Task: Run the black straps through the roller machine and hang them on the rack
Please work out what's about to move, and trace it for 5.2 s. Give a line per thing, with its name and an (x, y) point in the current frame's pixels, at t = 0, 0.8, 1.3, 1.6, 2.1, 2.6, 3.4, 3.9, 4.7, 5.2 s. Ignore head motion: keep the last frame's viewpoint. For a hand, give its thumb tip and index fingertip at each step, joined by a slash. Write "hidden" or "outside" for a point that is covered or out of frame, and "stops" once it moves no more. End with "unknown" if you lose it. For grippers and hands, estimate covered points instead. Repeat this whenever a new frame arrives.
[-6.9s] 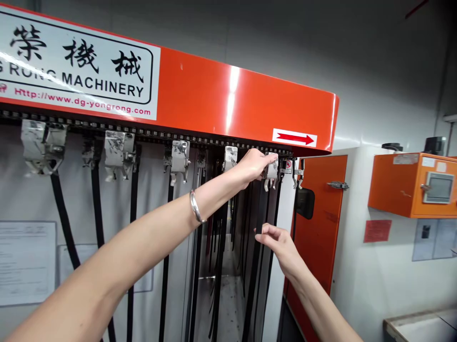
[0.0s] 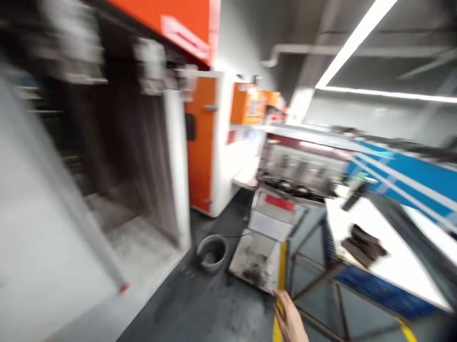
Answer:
black strap: hidden hidden (438, 256) (391, 243) (393, 209) (316, 140) (323, 112) (314, 117) (312, 135) (307, 146)
right hand: (279, 307)/(273, 294) (429, 253)/(434, 260) (419, 236)/(427, 244) (397, 221)/(396, 225) outside (356, 75)/(346, 84) (312, 132)/(314, 138) (302, 139)/(306, 144) (309, 156)/(311, 156) (291, 206)/(290, 206)

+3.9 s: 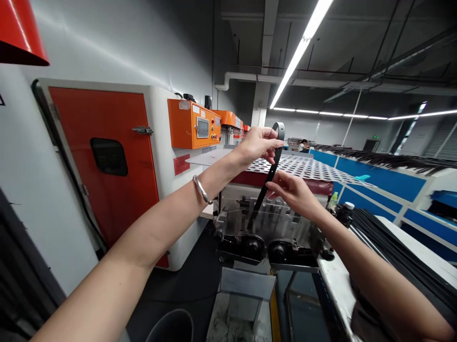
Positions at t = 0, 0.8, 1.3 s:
black strap: (278, 147) (281, 173) (275, 178)
left hand: (287, 143)/(280, 144) (287, 174)/(280, 177) (264, 236)/(261, 236)
right hand: (267, 184)/(275, 189) (283, 206)/(286, 205) (271, 285)/(270, 280)

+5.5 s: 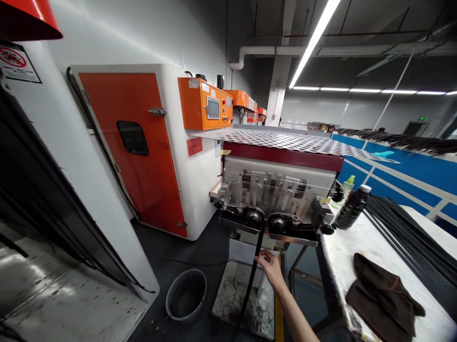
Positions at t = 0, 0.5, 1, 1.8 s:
black strap: (252, 276) (207, 320) hidden outside
right hand: (257, 256)/(258, 258) (202, 322)/(208, 318) unknown

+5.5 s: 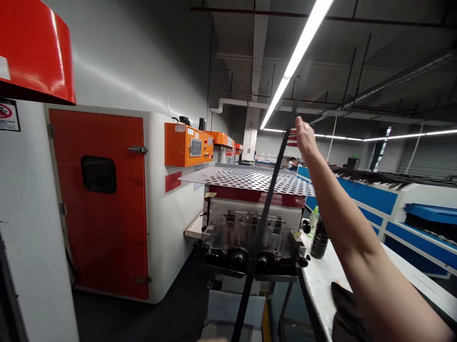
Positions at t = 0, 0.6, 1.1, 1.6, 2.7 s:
black strap: (268, 204) (253, 199) (258, 166) (256, 176) (259, 196)
left hand: (252, 308)/(250, 315) (260, 192)/(261, 194) (264, 164)/(258, 166) (261, 179)/(256, 181) (229, 312)/(229, 316)
right hand: (302, 120)/(294, 126) (251, 227)/(253, 232) (251, 197)/(256, 199) (252, 205)/(256, 209) (253, 295)/(253, 288)

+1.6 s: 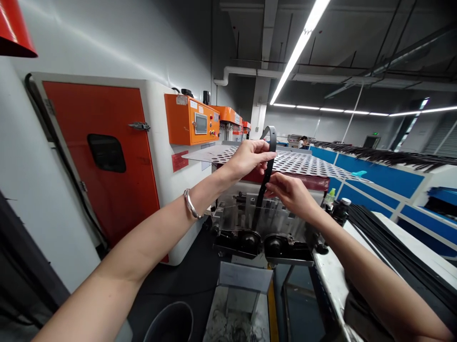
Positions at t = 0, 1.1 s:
black strap: (272, 152) (270, 176)
left hand: (278, 156)/(272, 158) (239, 291)/(240, 293)
right hand: (266, 186)/(271, 191) (262, 272)/(262, 264)

